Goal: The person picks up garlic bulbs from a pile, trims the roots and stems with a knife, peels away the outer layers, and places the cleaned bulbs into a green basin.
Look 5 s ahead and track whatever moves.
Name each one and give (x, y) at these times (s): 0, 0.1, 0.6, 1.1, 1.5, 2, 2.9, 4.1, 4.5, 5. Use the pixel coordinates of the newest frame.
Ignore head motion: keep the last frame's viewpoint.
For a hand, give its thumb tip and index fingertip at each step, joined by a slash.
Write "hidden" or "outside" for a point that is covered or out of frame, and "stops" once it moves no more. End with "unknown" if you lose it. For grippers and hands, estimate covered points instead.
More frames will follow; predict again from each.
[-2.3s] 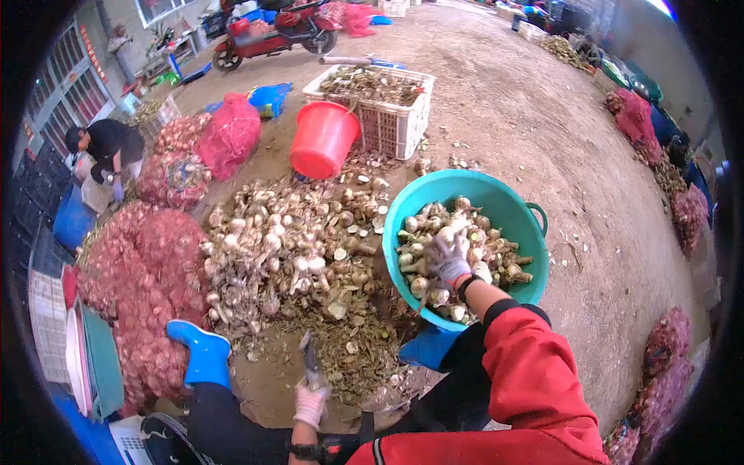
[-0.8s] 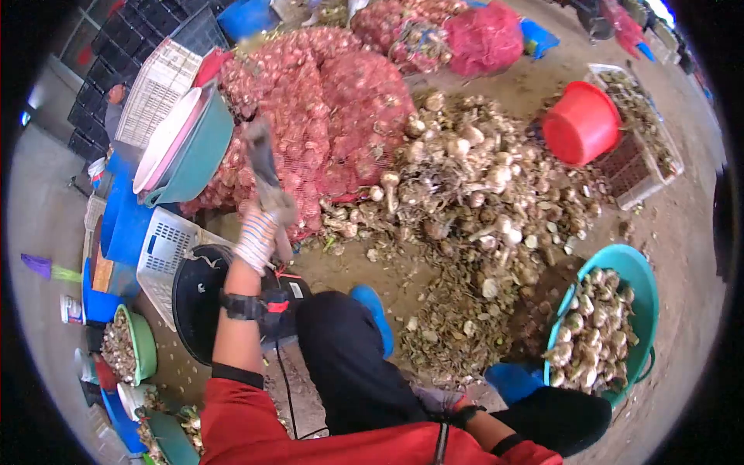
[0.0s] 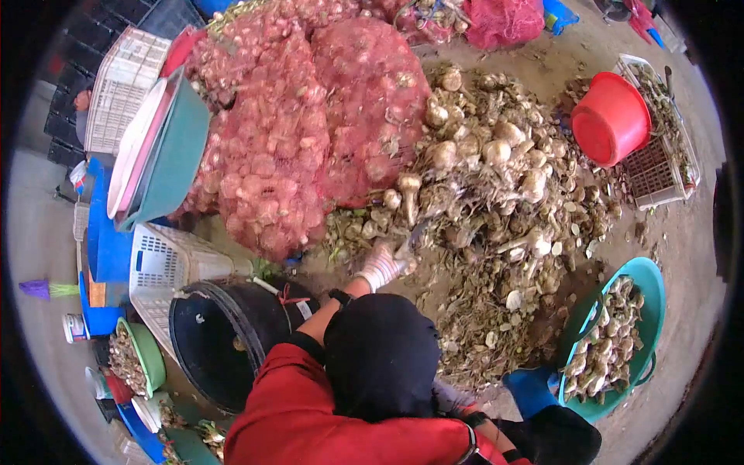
broad-bladed knife: (409, 242) (374, 239) (331, 236) (367, 232) (417, 246) (361, 136) (499, 231) (506, 345) (499, 358) (500, 331)
small garlic bulb: hidden hidden hidden hidden hidden hidden hidden (519, 350) (523, 364) (535, 349)
left hand: (400, 258)/(396, 249) (384, 249)/(375, 239) (350, 249)/(339, 233) (370, 240)/(362, 225) (403, 271)/(391, 261) (322, 175)/(329, 172) (464, 267)/(464, 245) (489, 356)/(483, 337) (470, 358)/(485, 338) (490, 363)/(490, 351)
right hand: (418, 388)/(411, 381) (421, 391)/(414, 383) (421, 380)/(414, 378) (421, 385)/(415, 378) (420, 392)/(409, 382) (418, 379)/(423, 366) (433, 375)/(437, 363) (502, 371)/(522, 339) (503, 387)/(519, 360) (543, 351)/(536, 340)

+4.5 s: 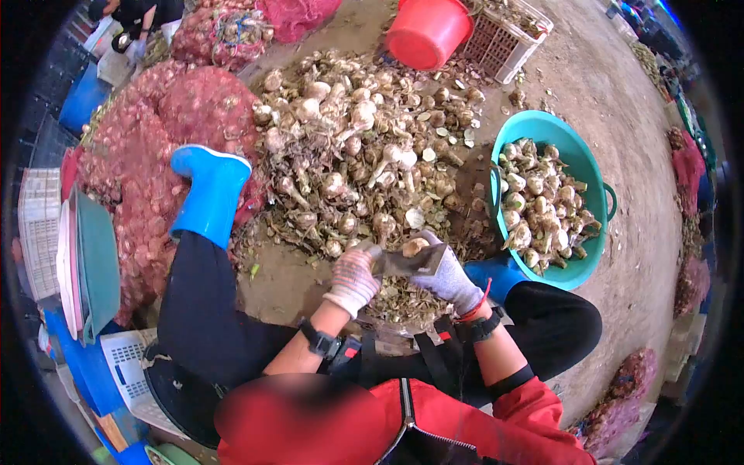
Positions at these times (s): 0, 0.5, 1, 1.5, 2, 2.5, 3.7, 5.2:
broad-bladed knife: (407, 263) (390, 240) (410, 213) (428, 271) (375, 219) (375, 218) (386, 237) (377, 237)
small garlic bulb: (415, 248) (428, 233) hidden hidden hidden hidden hidden hidden
garlic bulb: hidden hidden hidden (426, 244) (412, 250) (502, 217) hidden hidden
garlic bulb: hidden hidden hidden hidden hidden hidden (417, 263) (479, 237)
left hand: (379, 278)/(378, 253) (401, 273)/(395, 263) (407, 231)/(396, 220) (404, 276)/(398, 253) (389, 267)/(392, 253) (361, 238)/(357, 224) (402, 260)/(401, 267) (366, 270)/(362, 260)
right hand: (409, 279)/(410, 248) (435, 229)/(426, 225) (453, 224)/(449, 224) (418, 272)/(428, 231) (405, 277)/(417, 224) (507, 213)/(511, 204) (417, 266)/(417, 262) (462, 250)/(471, 228)

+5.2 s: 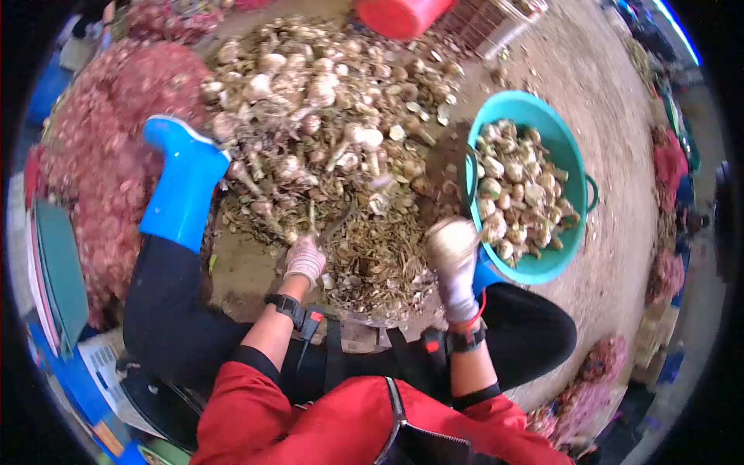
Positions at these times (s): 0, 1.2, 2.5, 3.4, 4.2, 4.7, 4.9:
broad-bladed knife: (337, 226) (385, 270) (355, 211) (372, 252) (356, 244) (379, 269) (333, 219)
garlic bulb: hidden hidden hidden hidden (386, 241) (393, 254) (386, 262)
left hand: (326, 263)/(322, 251) (354, 281)/(357, 257) (375, 260)/(373, 244) (359, 273)/(362, 251) (364, 259)/(360, 240) (348, 267)/(352, 246) (335, 268)/(342, 260)
right hand: (431, 256)/(443, 230) (379, 282)/(384, 254) (384, 267)/(388, 233) (382, 263)/(376, 254) (381, 257)/(383, 228) (386, 285)/(394, 248) (374, 288)/(390, 238)

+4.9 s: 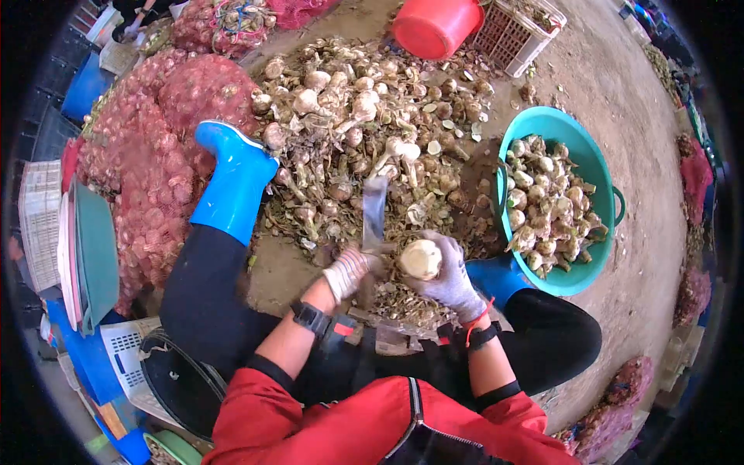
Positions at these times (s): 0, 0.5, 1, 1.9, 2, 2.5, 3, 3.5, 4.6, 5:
broad-bladed knife: (373, 221) (380, 230) (402, 208) (393, 225) (404, 231) (354, 171) (410, 232) (367, 223) (412, 274) (414, 270)
garlic bulb: (421, 259) (473, 235) (557, 134) hidden hidden hidden hidden hidden hidden hidden
white long-stemmed garlic bulb: (394, 146) (394, 146) (424, 195) (457, 233) (454, 237) hidden hidden hidden hidden hidden
garlic bulb: hidden hidden hidden hidden hidden hidden (424, 250) (402, 263) hidden hidden
left hand: (373, 267)/(380, 260) (362, 248)/(365, 236) (418, 235)/(412, 226) (402, 263)/(400, 255) (407, 263)/(402, 255) (362, 187)/(348, 185) (400, 250)/(396, 233) (384, 273)/(387, 257) (375, 282)/(382, 259) (384, 283)/(387, 261)
right hand: (409, 282)/(426, 236) (483, 235)/(473, 222) (449, 223)/(452, 210) (448, 235)/(456, 223) (459, 233)/(457, 228) (495, 218)/(472, 213) (417, 255)/(425, 236) (416, 275)/(419, 245) (412, 284)/(434, 248) (415, 281)/(438, 242)

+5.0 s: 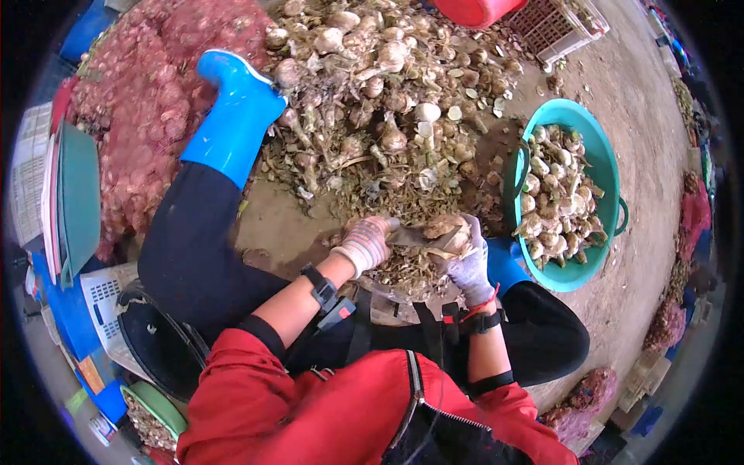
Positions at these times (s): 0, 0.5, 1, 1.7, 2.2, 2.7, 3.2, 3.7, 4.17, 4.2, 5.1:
broad-bladed knife: (421, 238) (402, 224) (385, 210) (412, 175) (444, 246) (437, 228) (378, 160) (439, 243) (411, 193) (411, 191) (392, 146)
large garlic bulb: (448, 234) (444, 255) (451, 244) hidden hidden hidden hidden hidden hidden hidden hidden
garlic bulb: (393, 139) (393, 139) (393, 139) (439, 211) (445, 226) (430, 239) (575, 188) hidden hidden hidden hidden
garlic bulb: hidden hidden hidden hidden hidden hidden hidden (440, 218) (444, 238) (444, 241) hidden
garlic bulb: hidden hidden hidden hidden hidden hidden hidden (366, 153) (366, 153) (366, 153) (409, 193)
left hand: (387, 248)/(393, 224) (355, 232)/(355, 219) (358, 230)/(357, 219) (413, 224)/(409, 208) (404, 247)/(409, 225) (415, 244)/(421, 223) (370, 170)/(361, 159) (402, 247)/(406, 219) (370, 226)/(371, 212) (360, 222)/(359, 212) (377, 165)/(373, 151)
right hand: (427, 253)/(457, 215) (449, 255)/(458, 224) (431, 271)/(464, 219) (443, 226)/(456, 192) (441, 255)/(454, 215) (447, 223)/(431, 215) (498, 209)/(485, 197) (426, 245)/(444, 207) (424, 253)/(444, 223) (425, 255)/(447, 225) (474, 209)/(476, 196)

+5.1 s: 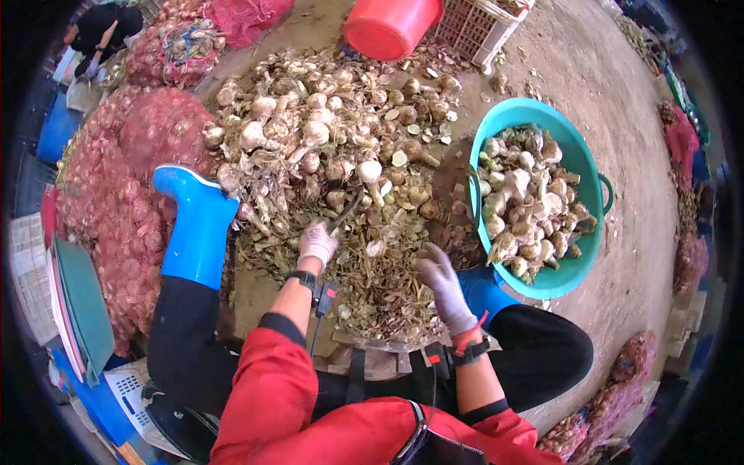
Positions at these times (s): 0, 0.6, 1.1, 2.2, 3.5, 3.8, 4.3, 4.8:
broad-bladed knife: (344, 214) (409, 305) (387, 311) (331, 239) (340, 253) (385, 284) (314, 213) (409, 307)
garlic bulb: (367, 258) (400, 275) (397, 279) hidden hidden hidden hidden hidden
garlic bulb: hidden hidden hidden hidden (293, 240) (293, 240) (323, 246) (397, 286)
left hand: (334, 236)/(328, 223) (372, 308)/(372, 288) (372, 302)/(372, 283) (308, 254)/(306, 240) (352, 295)/(354, 286) (369, 300)/(368, 282) (317, 241)/(309, 230) (370, 306)/(373, 291)
right hand: (424, 264)/(428, 246) (390, 306)/(398, 270) (398, 282)/(390, 272) (446, 252)/(423, 246) (384, 306)/(394, 271) (387, 288)/(382, 280) (415, 264)/(405, 257) (400, 308)/(404, 261)

